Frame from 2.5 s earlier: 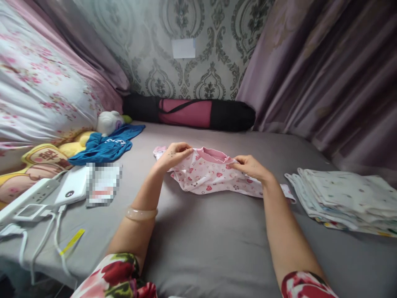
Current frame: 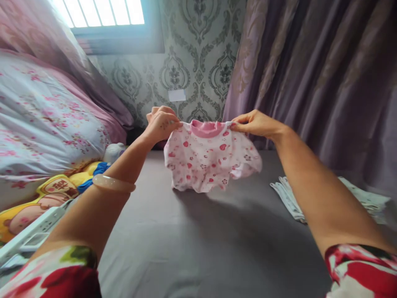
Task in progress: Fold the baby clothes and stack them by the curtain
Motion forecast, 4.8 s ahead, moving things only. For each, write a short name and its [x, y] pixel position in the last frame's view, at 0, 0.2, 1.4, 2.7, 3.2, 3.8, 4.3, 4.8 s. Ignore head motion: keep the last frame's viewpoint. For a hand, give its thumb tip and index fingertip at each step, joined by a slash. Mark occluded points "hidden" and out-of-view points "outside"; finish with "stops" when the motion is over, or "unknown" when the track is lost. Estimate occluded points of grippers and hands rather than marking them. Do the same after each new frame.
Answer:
pink patterned baby shirt: [206, 157] [199, 148] [201, 146] [202, 222] [201, 205] [199, 201] [197, 199] [203, 192]
left hand: [181, 118]/[178, 119] [181, 119]/[178, 120] [162, 119]/[162, 114] [182, 177]/[179, 180] [183, 168]/[180, 171] [188, 167]/[186, 167] [189, 166]/[187, 167] [211, 170]/[214, 172]
right hand: [230, 120]/[230, 123] [229, 118]/[229, 120] [245, 120]/[241, 118] [219, 179]/[224, 183] [216, 170]/[218, 172] [209, 166]/[208, 165] [209, 164]/[209, 162] [243, 187]/[249, 193]

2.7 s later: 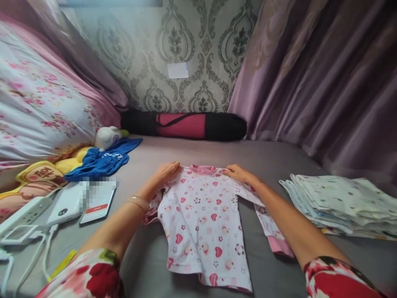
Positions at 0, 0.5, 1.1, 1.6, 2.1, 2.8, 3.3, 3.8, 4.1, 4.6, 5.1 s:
pink patterned baby shirt: [202, 217] [201, 198] [200, 193] [198, 191] [204, 184] [200, 184] stops
left hand: [182, 168]/[178, 171] [183, 158]/[179, 160] [189, 156]/[186, 156] [190, 156]/[188, 156] [214, 161]/[217, 163] [222, 164]/[225, 161] [231, 170]/[227, 161] [232, 171]/[228, 163] stops
right hand: [223, 173]/[228, 176] [219, 161]/[222, 163] [212, 157]/[211, 155] [213, 154]/[212, 151] [249, 183]/[255, 189] [259, 187]/[256, 182] [269, 173]/[268, 174] unknown

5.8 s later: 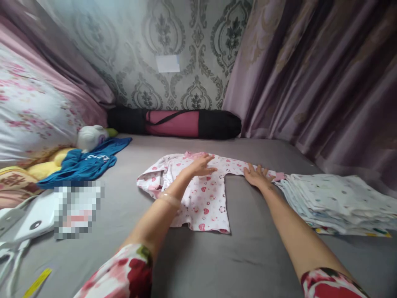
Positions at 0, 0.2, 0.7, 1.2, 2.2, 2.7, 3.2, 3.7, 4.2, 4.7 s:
left hand: [216, 170]/[215, 158] [175, 160]/[173, 155] [150, 180]/[142, 180] [133, 161]/[138, 158] [136, 173]/[135, 168] [126, 162]/[123, 163] [122, 157]/[116, 158] [122, 157]/[116, 159] [137, 152]/[137, 153] [161, 161]/[161, 157]
right hand: [247, 167]/[250, 164] [238, 164]/[240, 160] [201, 161]/[205, 153] [181, 156]/[182, 150] [172, 161]/[173, 156] [173, 161]/[173, 157] [169, 160]/[172, 156] [161, 166]/[163, 158] stops

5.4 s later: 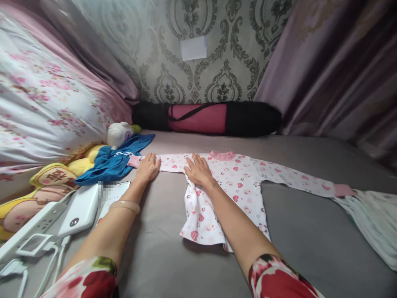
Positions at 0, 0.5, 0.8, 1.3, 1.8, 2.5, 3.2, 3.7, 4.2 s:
pink patterned baby shirt: [224, 194] [220, 189] [219, 191] [223, 193] [228, 195] [231, 198] [230, 197] stops
left hand: [159, 159]/[156, 156] [159, 169]/[157, 168] [175, 184]/[173, 177] [258, 258]/[272, 258] [261, 236]/[267, 232] [284, 259]/[292, 260] [289, 270]/[301, 268] [225, 200]/[226, 201] unknown
right hand: [186, 167]/[187, 158] [194, 174]/[196, 167] [242, 192]/[235, 183] [264, 185]/[252, 178] [265, 183]/[255, 177] [270, 178]/[258, 177] [266, 182]/[255, 176] [238, 198]/[237, 182] [237, 197]/[236, 182]

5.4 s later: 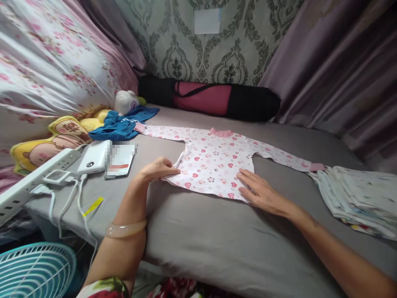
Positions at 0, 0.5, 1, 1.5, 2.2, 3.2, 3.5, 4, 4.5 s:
pink patterned baby shirt: [217, 162] [218, 160] [219, 153] [221, 147] [217, 163] [216, 162] [217, 164] [216, 162] [215, 159]
left hand: [182, 174]/[171, 175] [179, 153]/[178, 154] [185, 160]/[184, 152] [176, 141]/[178, 148] [187, 161]/[180, 170] [184, 161]/[182, 161] [181, 165]/[177, 168] [179, 169]/[173, 172] [176, 172]/[169, 173]
right hand: [240, 190]/[236, 176] [257, 193]/[246, 186] [254, 179]/[250, 175] [269, 166]/[261, 167] [249, 181]/[247, 187] [215, 210]/[202, 191] [195, 159]/[190, 156] [184, 145]/[185, 137] [178, 173]/[179, 160]

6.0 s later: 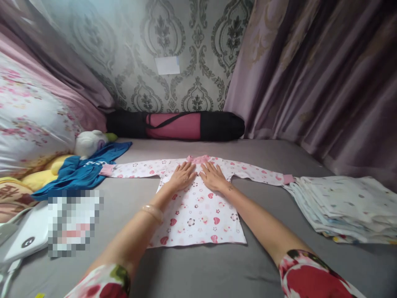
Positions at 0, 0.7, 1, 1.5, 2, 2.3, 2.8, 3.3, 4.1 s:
left hand: [196, 174]/[195, 166] [193, 165]/[191, 158] [194, 164]/[192, 158] [193, 164]/[191, 158] [212, 167]/[215, 163] [227, 169]/[230, 166] [230, 171]/[229, 164] [236, 175]/[230, 162] [213, 162]/[210, 159]
right hand: [200, 173]/[202, 165] [203, 167]/[207, 158] [222, 164]/[224, 161] [252, 171]/[251, 166] [278, 175]/[276, 173] [276, 174]/[274, 172] [280, 141]/[287, 147] [274, 138]/[280, 141] [254, 141]/[261, 140]

